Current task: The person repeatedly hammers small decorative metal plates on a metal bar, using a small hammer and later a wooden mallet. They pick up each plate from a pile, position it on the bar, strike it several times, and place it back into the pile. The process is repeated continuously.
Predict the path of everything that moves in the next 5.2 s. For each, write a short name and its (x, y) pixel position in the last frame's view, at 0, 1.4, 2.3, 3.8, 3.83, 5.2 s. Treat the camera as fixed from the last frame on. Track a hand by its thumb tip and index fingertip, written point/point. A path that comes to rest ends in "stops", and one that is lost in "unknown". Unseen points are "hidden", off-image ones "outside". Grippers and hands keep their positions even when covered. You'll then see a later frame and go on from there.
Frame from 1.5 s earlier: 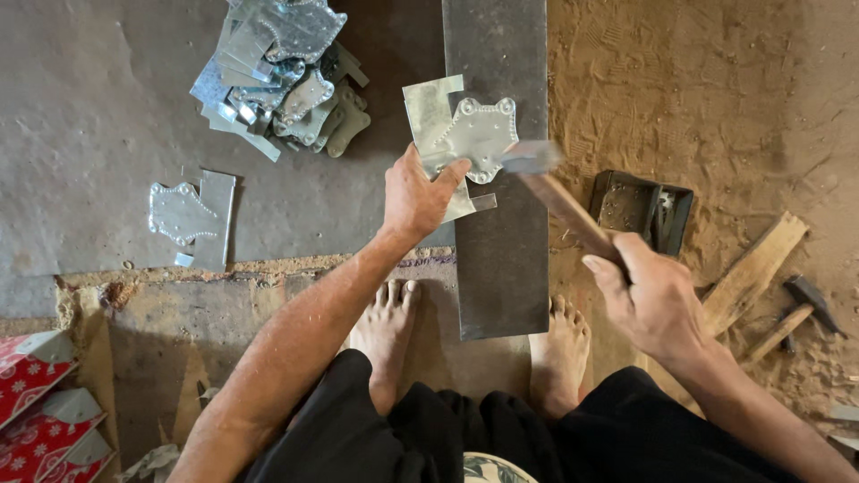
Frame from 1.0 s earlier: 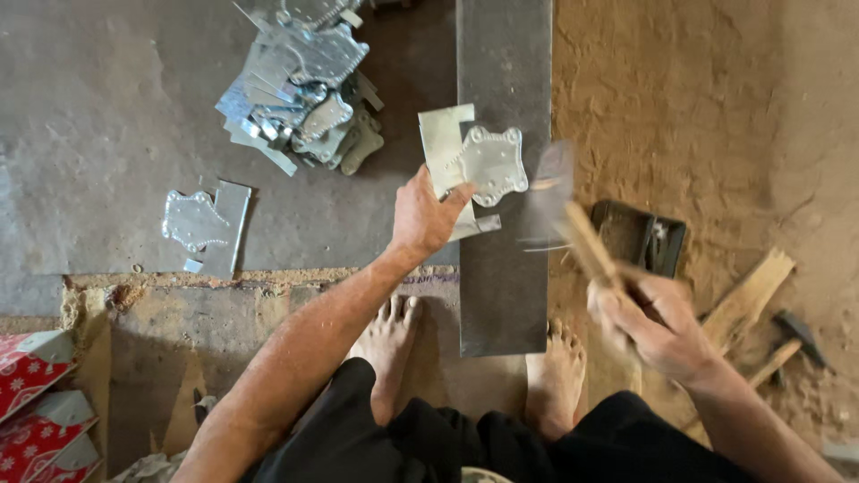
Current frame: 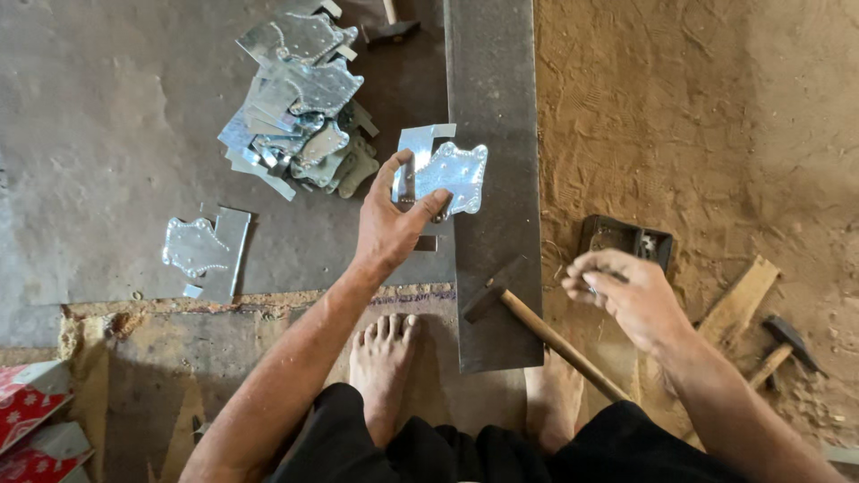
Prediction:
long wooden-handled hammer: (544, 333) (531, 320) (558, 249) (545, 336) stops
decorative metal plate: (440, 174) (451, 185) (460, 175) (496, 187) (496, 187) (466, 170)
left hand: (442, 196)/(405, 156) (465, 216)/(418, 144) (466, 217)/(440, 148) (453, 206)/(426, 186) (459, 210)/(429, 189) (453, 179)/(456, 189)
right hand: (592, 276)/(577, 270) (541, 351)/(565, 341) (566, 283)/(574, 270) (590, 293)/(577, 288) (587, 290)/(577, 286) (549, 237)/(540, 234)

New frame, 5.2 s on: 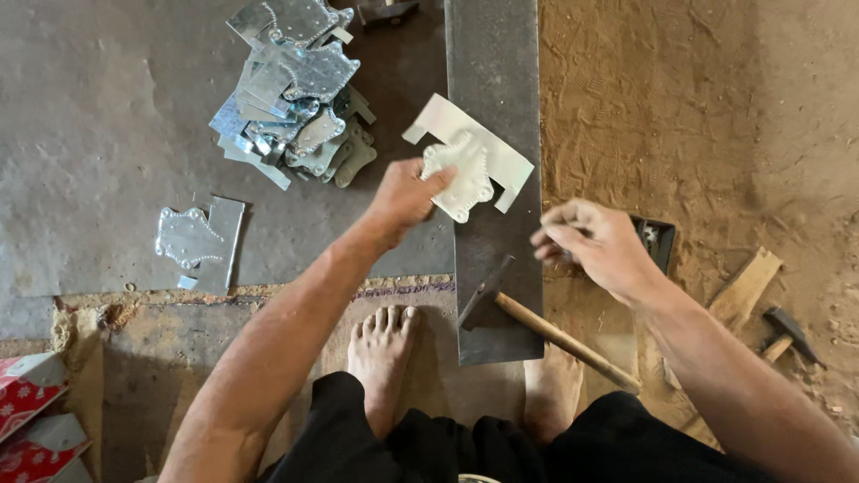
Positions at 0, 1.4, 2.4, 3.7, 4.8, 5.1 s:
long wooden-handled hammer: (548, 330) (581, 242) (537, 302) (544, 325) (571, 246) (555, 256)
left hand: (454, 168)/(456, 178) (465, 193)/(452, 185) (461, 191)/(446, 183) (464, 185)/(457, 195) (467, 195)/(450, 202) (468, 194)/(450, 202)
right hand: (553, 228)/(543, 225) (585, 285)/(603, 292) (548, 322)/(554, 344) (537, 260)/(544, 260) (577, 285)/(589, 275) (596, 303)/(586, 321)

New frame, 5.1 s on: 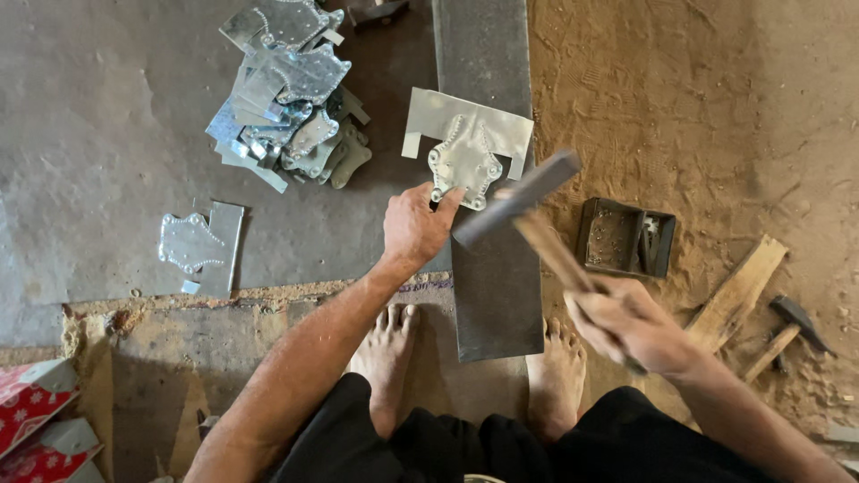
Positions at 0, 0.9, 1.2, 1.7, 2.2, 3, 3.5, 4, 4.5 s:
long wooden-handled hammer: (550, 248) (531, 287) (531, 287) (531, 287) (531, 287) (552, 282) (558, 241) (528, 226) (536, 232)
decorative metal plate: (467, 145) (304, 118) stops
decorative metal plate: (201, 246) (201, 246) (210, 227) (212, 229) (162, 210) (458, 164) (455, 161) stops
left hand: (462, 189)/(446, 198) (300, 202)/(285, 195) (234, 267)/(187, 208) (236, 272)/(196, 214) (172, 253)/(131, 217) (457, 173)/(436, 157) (454, 171)/(431, 157) (459, 174)/(423, 164) (459, 175)/(423, 165)
right hand: (593, 294)/(584, 313) (599, 258)/(600, 277) (592, 298)/(588, 304) (578, 231)/(569, 232) (470, 197)/(473, 189) (572, 323)/(597, 325) (589, 298)/(598, 308) (568, 281)/(585, 285) (582, 286)/(589, 300)

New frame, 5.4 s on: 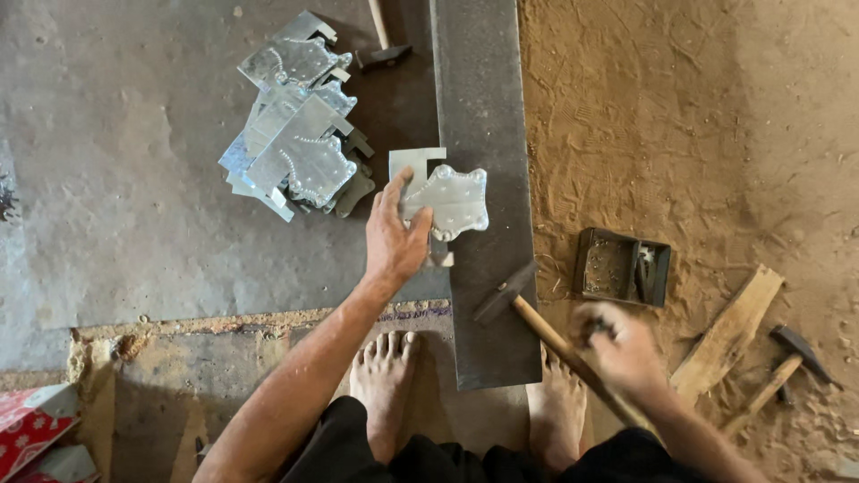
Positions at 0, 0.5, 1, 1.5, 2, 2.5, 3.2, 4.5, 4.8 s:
long wooden-handled hammer: (553, 338) (553, 338) (553, 338) (545, 330) (559, 269) (537, 262) (568, 259) (536, 365) (536, 365)
decorative metal plate: (440, 204) (428, 207) (424, 188) (444, 200) (451, 190) (455, 190) (458, 193) (434, 182) (418, 172)
left hand: (431, 210)/(401, 164) (444, 236)/(386, 174) (436, 214)/(380, 154) (455, 224)/(411, 156) (459, 228)/(423, 156) (459, 227)/(430, 159) (459, 228)/(432, 159) (410, 193)/(418, 198) (395, 175)/(407, 173)
right hand: (589, 330)/(571, 323) (542, 249)/(538, 252) (479, 229)/(496, 224) (546, 361)/(576, 351) (576, 313)/(586, 307) (566, 308)/(579, 310) (589, 322)/(590, 332) (528, 260)/(523, 258) (476, 236)/(486, 234)

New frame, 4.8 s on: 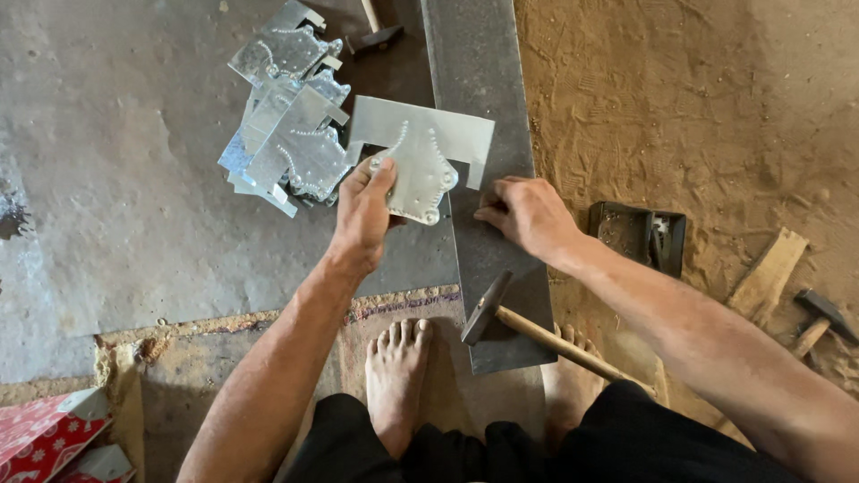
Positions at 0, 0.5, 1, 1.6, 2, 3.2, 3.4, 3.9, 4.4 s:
long wooden-handled hammer: (550, 341) (531, 327) (573, 250) (553, 238) (610, 208) (563, 337) (563, 337) (563, 337) (552, 311)
decorative metal plate: (419, 154) (464, 180) (465, 177) (465, 176) (465, 177) (456, 157) (445, 151) (459, 155) (460, 165)
left hand: (396, 159)/(408, 157) (463, 195)/(450, 187) (464, 195)/(442, 187) (464, 196)/(442, 187) (465, 197)/(440, 190) (452, 174)/(457, 202) (447, 172)/(452, 196) (465, 185)/(464, 186) (465, 202)/(455, 200)
right hand: (483, 216)/(493, 214) (552, 349)/(574, 329) (598, 299)/(607, 304) (573, 281)/(589, 289) (613, 266)/(616, 272) (543, 246)/(536, 245) (511, 228)/(501, 220) (523, 232)/(522, 226) (580, 338)/(601, 338)

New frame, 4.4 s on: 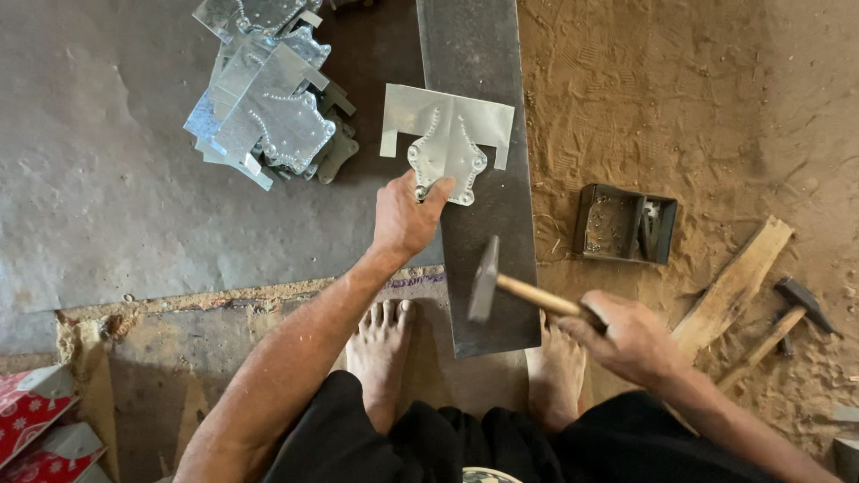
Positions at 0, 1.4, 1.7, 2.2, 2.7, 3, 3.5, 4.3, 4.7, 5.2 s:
long wooden-handled hammer: (537, 295) (660, 212) (754, 291) (713, 297) stops
decorative metal plate: (447, 140) (377, 135) (284, 115) (284, 115) (284, 115) (284, 115) (284, 115) (284, 115) hidden hidden
decorative metal plate: (255, 12) (255, 12) (255, 12) outside outside (233, 150) (51, 272) hidden hidden hidden
long dark metal bar: (483, 180) (483, 180) (483, 180) (483, 180) (483, 180) (433, 46) (381, 130) (471, 273) stops
left hand: (451, 179)/(441, 177) (381, 185)/(383, 186) (263, 192)/(252, 188) outside outside (231, 35)/(215, 57) outside/(34, 287) (415, 163)/(385, 154) (527, 175)/(496, 157) unknown
right hand: (564, 323)/(585, 324) (650, 261)/(641, 275) (735, 301)/(756, 292) (575, 294)/(586, 276) (539, 317)/(549, 300) (483, 292)/(512, 272) (420, 280)/(447, 268) outside outside outside

